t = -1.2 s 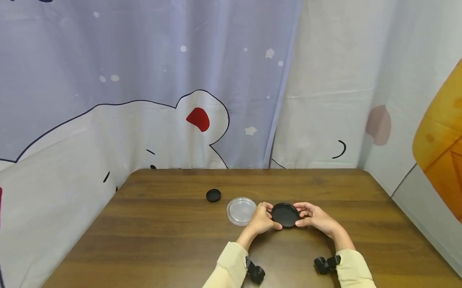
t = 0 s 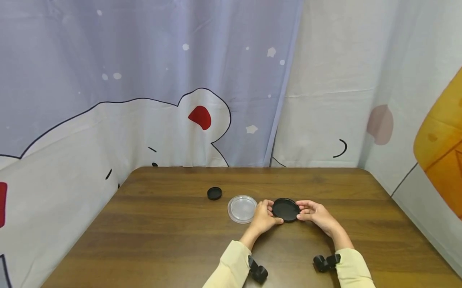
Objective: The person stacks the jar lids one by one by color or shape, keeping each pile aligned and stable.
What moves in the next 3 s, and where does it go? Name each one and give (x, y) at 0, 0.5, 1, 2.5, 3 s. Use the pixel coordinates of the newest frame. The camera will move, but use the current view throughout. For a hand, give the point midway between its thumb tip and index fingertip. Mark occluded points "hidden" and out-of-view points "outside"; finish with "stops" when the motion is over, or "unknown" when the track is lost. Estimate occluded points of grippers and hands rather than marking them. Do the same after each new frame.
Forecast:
left hand: (276, 211) (265, 193) (208, 181) (210, 194) (209, 196)
right hand: (292, 207) (300, 196) (255, 177) (217, 192) (215, 193)

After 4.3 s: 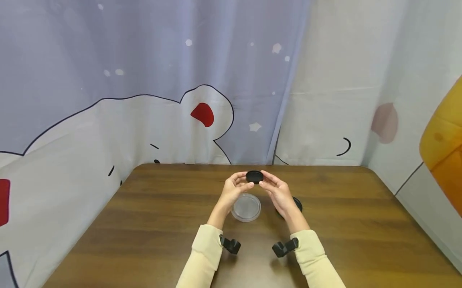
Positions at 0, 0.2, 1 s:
small black jar lid: (255, 177) (269, 180) (286, 197)
left hand: (249, 178) (263, 182) (281, 199)
right hand: (259, 176) (272, 180) (289, 195)

